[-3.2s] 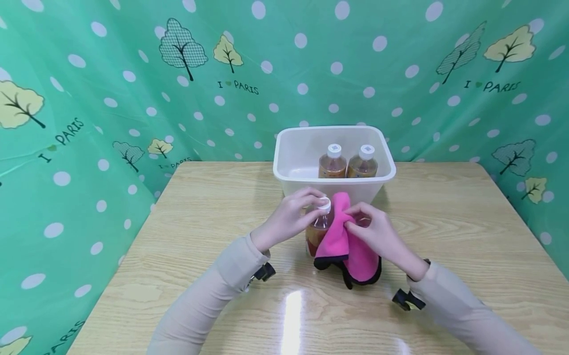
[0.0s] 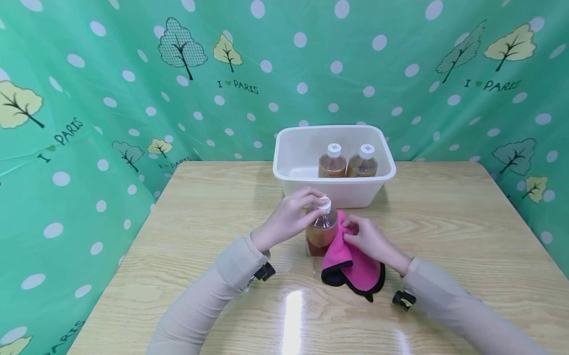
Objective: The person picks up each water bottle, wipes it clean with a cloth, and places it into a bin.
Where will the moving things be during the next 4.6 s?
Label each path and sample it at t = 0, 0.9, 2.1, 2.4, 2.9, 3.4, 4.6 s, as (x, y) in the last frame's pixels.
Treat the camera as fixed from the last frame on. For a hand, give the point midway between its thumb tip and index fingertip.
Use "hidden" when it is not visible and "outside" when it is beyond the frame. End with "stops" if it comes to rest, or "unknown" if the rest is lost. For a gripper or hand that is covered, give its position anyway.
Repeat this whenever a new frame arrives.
pink cloth with black trim: (351, 258) (359, 260) (368, 261) (367, 261) (366, 261) (360, 253) (348, 250)
right hand: (342, 234) (358, 236) (371, 240) (369, 240) (367, 240) (362, 233) (345, 228)

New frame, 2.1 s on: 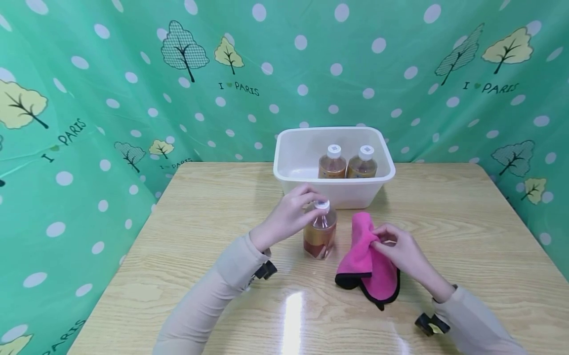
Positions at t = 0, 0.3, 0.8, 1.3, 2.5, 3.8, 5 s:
pink cloth with black trim: (367, 261) (367, 261) (366, 261) (359, 253) (347, 250) (348, 246) (349, 254)
right hand: (370, 241) (368, 240) (366, 241) (362, 233) (344, 228) (345, 223) (342, 232)

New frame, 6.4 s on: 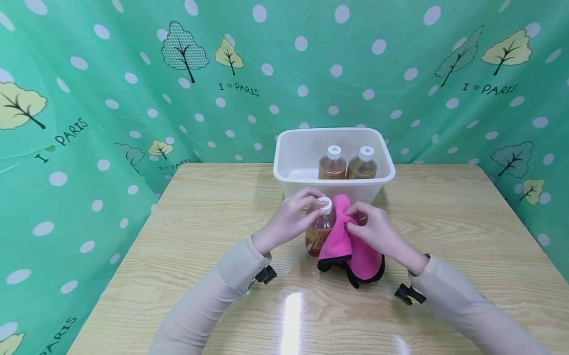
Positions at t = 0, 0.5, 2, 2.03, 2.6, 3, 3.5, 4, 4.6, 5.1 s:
tea bottle with white cap: (318, 233) (318, 233) (321, 233) (321, 233) (322, 232) (319, 229) (312, 210) (305, 176) (300, 144) (298, 144)
pink cloth with black trim: (349, 245) (348, 245) (351, 261) (351, 261) (368, 262) (373, 263) (376, 263) stops
left hand: (324, 210) (324, 210) (324, 211) (324, 211) (325, 211) (323, 205) (318, 181) (308, 136) (303, 100) (299, 101)
right hand: (345, 222) (345, 224) (344, 237) (345, 237) (367, 240) (374, 241) (377, 242) stops

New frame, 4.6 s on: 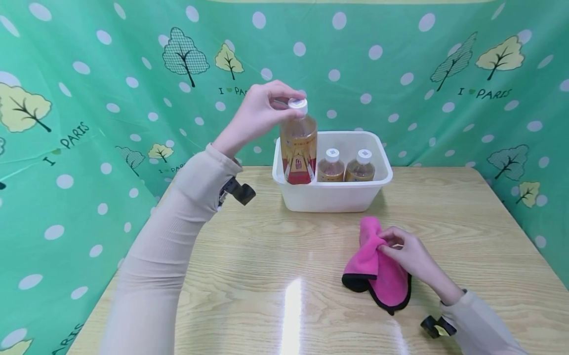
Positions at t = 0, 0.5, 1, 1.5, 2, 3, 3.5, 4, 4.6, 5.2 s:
tea bottle with white cap: (299, 147) (297, 147) (299, 153) (300, 161) (301, 166) stops
pink cloth with black trim: (377, 266) (378, 267) (378, 266) (378, 267) (378, 266) (378, 266) (379, 266) (386, 263) (400, 258) (419, 261)
left hand: (301, 104) (298, 105) (301, 118) (302, 132) (303, 143) (303, 154) (301, 153) (299, 152) (277, 155) (270, 187)
right hand: (377, 243) (378, 244) (377, 245) (377, 244) (376, 245) (377, 245) (379, 244) (385, 242) (402, 236) (413, 239)

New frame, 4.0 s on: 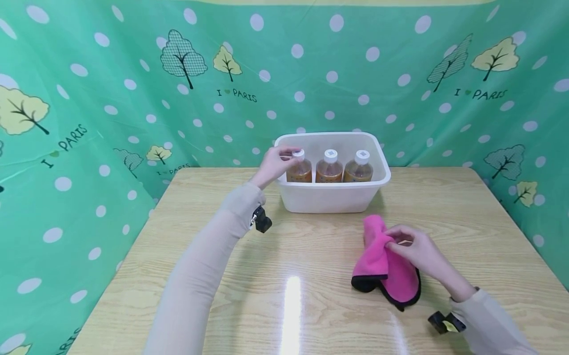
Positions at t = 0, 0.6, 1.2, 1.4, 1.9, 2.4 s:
pink cloth with black trim: (385, 263) (399, 258) (418, 260) (406, 264) (378, 268) (369, 268)
left hand: (298, 153) (275, 156) (268, 187) (270, 199) (269, 215) (272, 225)
right hand: (384, 242) (400, 236) (411, 239) (396, 244) (365, 249) (360, 257)

